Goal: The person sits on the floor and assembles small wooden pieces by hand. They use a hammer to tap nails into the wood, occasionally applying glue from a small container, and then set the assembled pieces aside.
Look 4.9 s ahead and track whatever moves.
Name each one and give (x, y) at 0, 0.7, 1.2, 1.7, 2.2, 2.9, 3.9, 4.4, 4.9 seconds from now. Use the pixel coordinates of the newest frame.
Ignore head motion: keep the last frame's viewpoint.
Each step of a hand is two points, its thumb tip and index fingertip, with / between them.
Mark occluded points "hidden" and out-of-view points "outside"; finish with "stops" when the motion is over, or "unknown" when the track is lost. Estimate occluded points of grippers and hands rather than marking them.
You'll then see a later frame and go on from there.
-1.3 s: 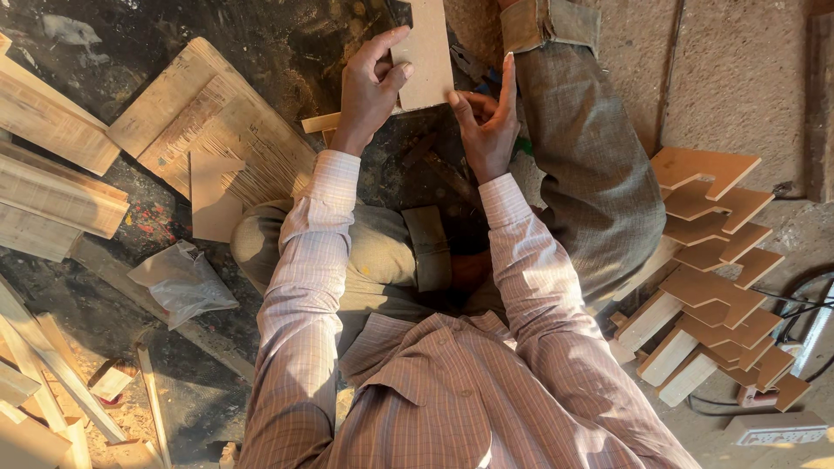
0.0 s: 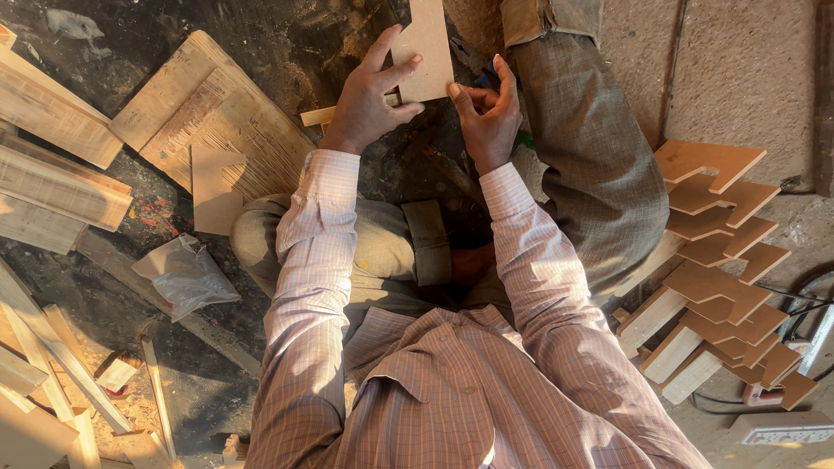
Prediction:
notched flat wooden panel: (426, 50) (425, 49) (424, 47) (428, 29) (432, 26) (429, 29) (429, 51) stops
left hand: (423, 110)/(421, 59) (425, 113)/(423, 59) (396, 120)/(384, 53) (247, 144)/(220, 121) (188, 245)/(178, 241) (191, 197)/(186, 196) (434, 95)/(435, 93) stops
right hand: (453, 87)/(497, 56) (454, 86)/(484, 69) (456, 86)/(487, 67) (461, 81)/(491, 61) (462, 77)/(492, 58) (460, 81)/(489, 61) (455, 94)/(486, 77) stops

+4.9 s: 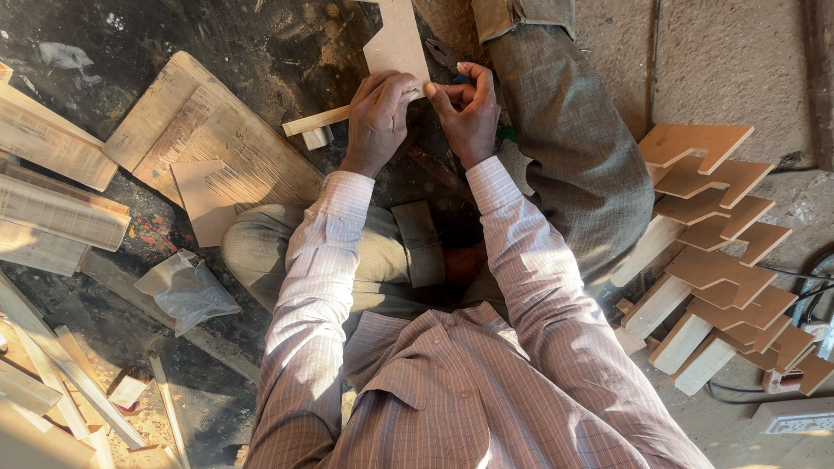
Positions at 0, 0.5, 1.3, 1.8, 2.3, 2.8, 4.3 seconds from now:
wooden-handled hammer: (433, 167) (433, 167) (435, 173) (445, 116) (435, 118) (442, 117) (444, 42)
right hand: (429, 87)/(461, 68) (429, 87)/(460, 67) (442, 205)/(465, 167) (453, 154)/(470, 110) (454, 158)/(461, 118) (455, 152)/(468, 113) (421, 90)/(466, 31)

